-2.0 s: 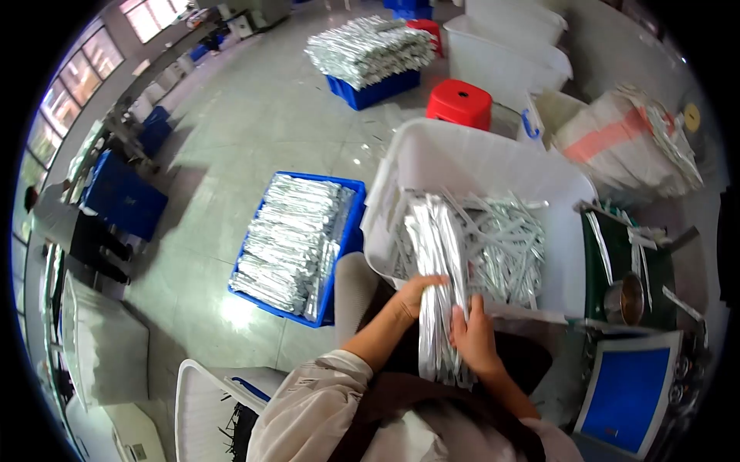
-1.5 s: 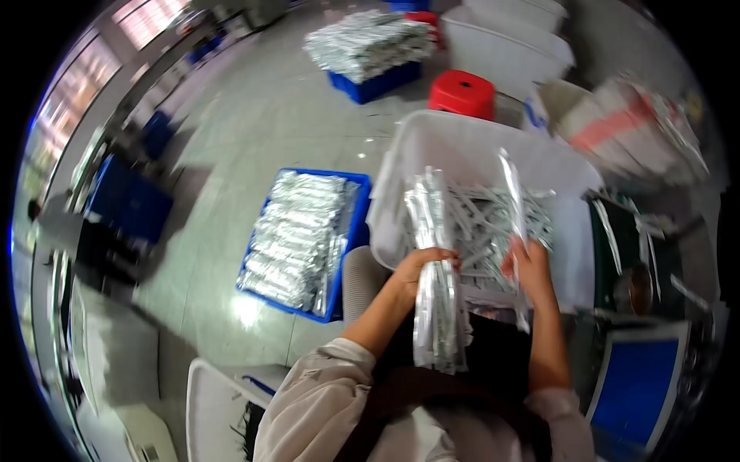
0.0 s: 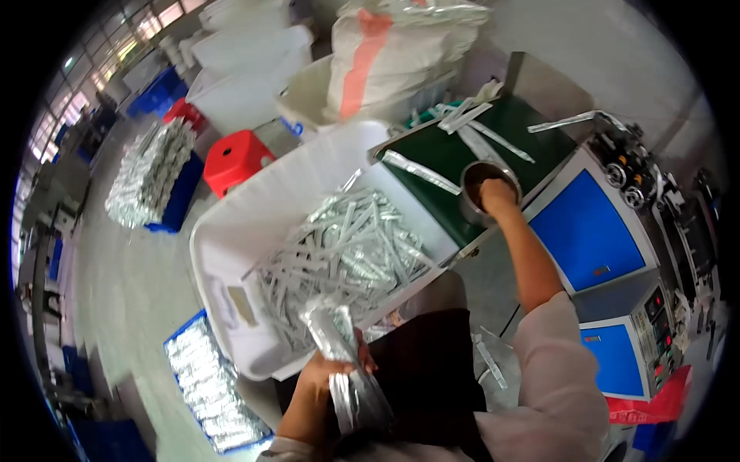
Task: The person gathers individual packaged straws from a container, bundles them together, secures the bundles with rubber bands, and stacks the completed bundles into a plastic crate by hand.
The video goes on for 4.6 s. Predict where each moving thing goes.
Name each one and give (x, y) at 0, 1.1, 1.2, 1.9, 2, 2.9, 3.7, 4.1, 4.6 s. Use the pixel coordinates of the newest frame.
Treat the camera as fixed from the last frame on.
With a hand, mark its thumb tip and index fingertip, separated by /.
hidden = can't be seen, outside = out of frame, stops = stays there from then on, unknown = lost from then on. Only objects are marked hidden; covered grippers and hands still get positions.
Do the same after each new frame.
bundle of silver wrapped straws: (347, 370) (339, 357) (329, 364) (340, 373) (346, 365) (227, 344) stops
left hand: (350, 371)/(362, 340) (317, 418)/(331, 377) (297, 418)/(307, 382) (290, 421)/(306, 387) (302, 421)/(315, 388) (237, 368)/(219, 360) (177, 324)/(176, 320) (267, 299)/(258, 286) (268, 303)/(260, 286)
right hand: (486, 192)/(486, 196) (313, 288)/(324, 296) (326, 317)/(342, 324) (254, 424)/(216, 374) (267, 399)/(256, 353) (293, 380)/(292, 375) (337, 297)/(343, 283) (362, 279)/(376, 257) (352, 276)/(372, 256)

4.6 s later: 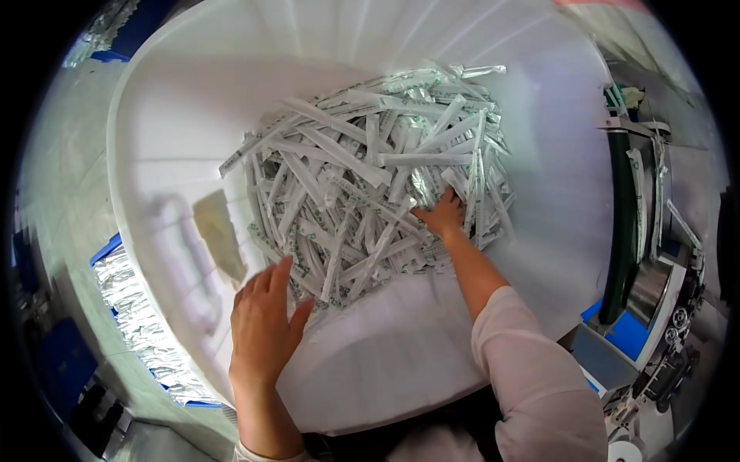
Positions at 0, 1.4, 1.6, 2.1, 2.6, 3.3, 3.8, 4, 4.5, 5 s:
bundle of silver wrapped straws: hidden (439, 176) (441, 164) (520, 241) (419, 461) outside outside outside outside outside
left hand: (304, 302)/(286, 257) (318, 309)/(303, 265) (318, 311)/(302, 270) (383, 341)/(352, 302) outside/(454, 452) outside outside/(485, 461) outside outside outside/(524, 461)
right hand: (414, 211)/(452, 192) (435, 205)/(452, 187) (451, 196)/(461, 181) (554, 319)/(550, 281) outside outside outside outside outside (639, 390)/(646, 386)

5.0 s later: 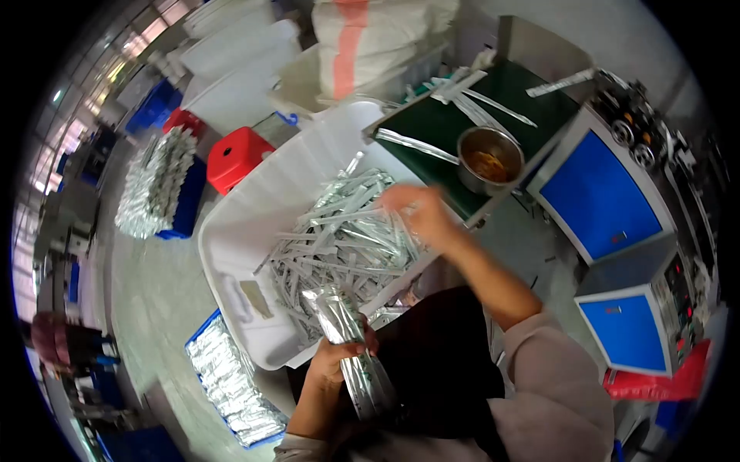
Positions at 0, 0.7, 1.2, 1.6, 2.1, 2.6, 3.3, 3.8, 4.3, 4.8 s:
bundle of silver wrapped straws: (350, 350) (330, 348) (332, 350) (306, 377) (307, 373) (314, 378) (231, 390) (261, 380) stops
left hand: (359, 352)/(365, 322) (349, 355)/(346, 324) (350, 351)/(341, 322) (322, 392)/(321, 357) (308, 375)/(318, 345) (325, 376)/(342, 351) (247, 394)/(228, 396) (248, 363)/(236, 356) (243, 360)/(234, 356) (301, 285)/(293, 265)
right hand: (386, 209)/(381, 202) (486, 132)/(487, 133) (362, 289)/(361, 284) (306, 271)/(306, 272) (280, 332)/(265, 304) (282, 362)/(255, 322) (287, 354)/(287, 345) (310, 358)/(313, 357) (326, 301)/(329, 295) (385, 243)/(404, 211)

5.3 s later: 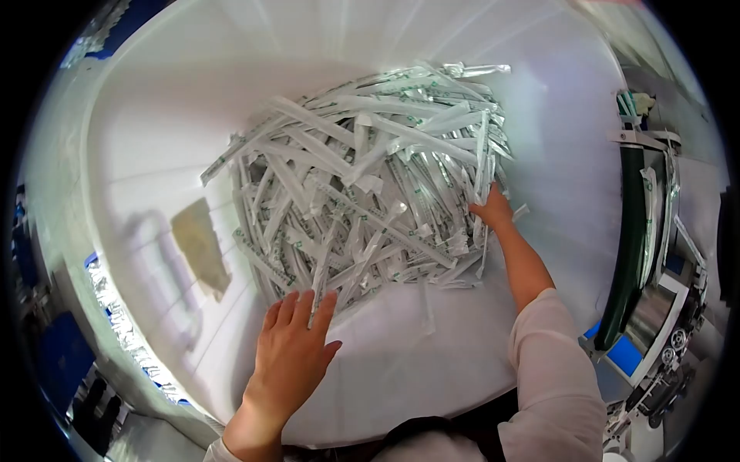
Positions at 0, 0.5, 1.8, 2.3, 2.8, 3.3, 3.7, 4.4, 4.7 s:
bundle of silver wrapped straws: hidden hidden (409, 184) (405, 197) (471, 228) outside hidden outside outside
left hand: (331, 345)/(329, 297) (338, 354)/(336, 307) (341, 355)/(340, 315) (339, 353)/(337, 314) (361, 346)/(352, 299) outside unknown
right hand: (470, 207)/(492, 183) (397, 224)/(436, 198) (400, 225)/(424, 209) (391, 227)/(419, 202) (534, 251)/(528, 219) (410, 450)/(440, 446) (463, 367)/(491, 318) outside outside

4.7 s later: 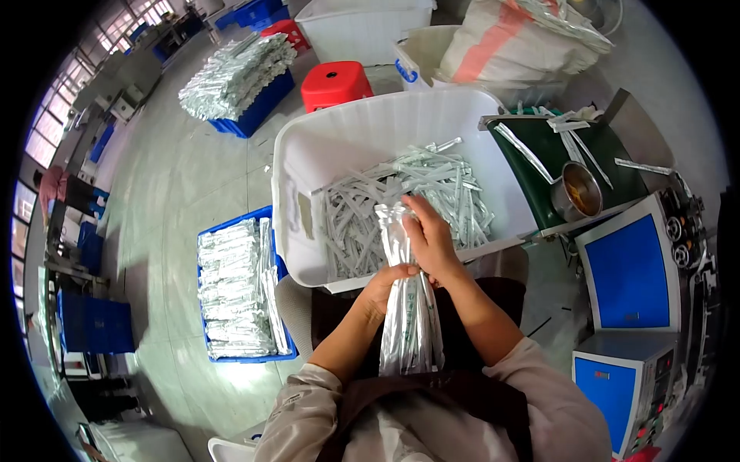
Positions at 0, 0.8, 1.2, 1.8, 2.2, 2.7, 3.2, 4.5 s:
bundle of silver wrapped straws: (407, 295) (437, 293) (424, 288) (393, 293) (333, 312) (367, 342) (354, 314) (193, 283)
left hand: (408, 268)/(429, 273) (433, 306)/(452, 279) (425, 294)/(438, 269) (413, 303)/(423, 265) (339, 319)/(371, 294) (406, 338)/(426, 315) (392, 324)/(412, 286) (222, 283)/(213, 290)
right hand: (408, 217)/(407, 198) (538, 173)/(533, 169) (574, 190)/(571, 189) (428, 238)/(422, 224) (423, 264)/(431, 275) (380, 299)/(359, 283) (344, 291)/(332, 282) (243, 281)/(246, 249)

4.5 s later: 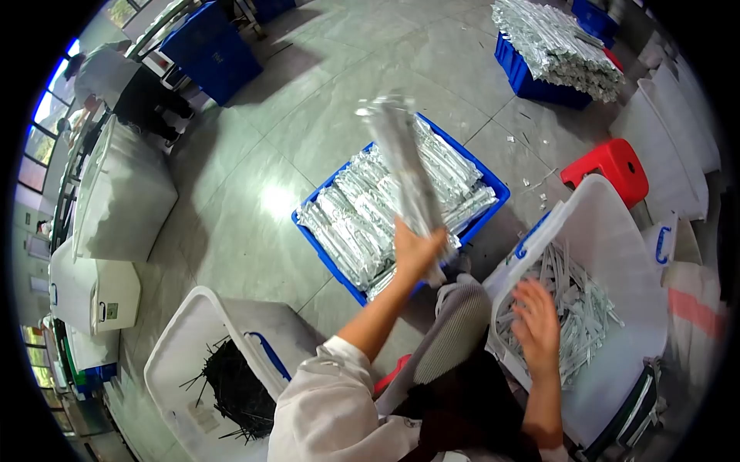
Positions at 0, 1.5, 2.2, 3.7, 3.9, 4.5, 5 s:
bundle of silver wrapped straws: (410, 185) (372, 184) stops
bundle of silver wrapped straws: hidden hidden hidden (653, 345) (608, 394) (561, 423) (537, 431)
left hand: (443, 231)/(414, 212) (559, 306)/(570, 285) (557, 310)/(571, 292) (644, 377)/(648, 356) (592, 422)/(602, 404) (553, 417)/(557, 430) (555, 429)/(566, 421)
right hand: (514, 322)/(532, 278) (529, 321)/(534, 322) (528, 294)/(544, 306) (615, 406)/(642, 351) (566, 441)/(591, 395) (591, 411)/(606, 374) (578, 384)/(571, 372)

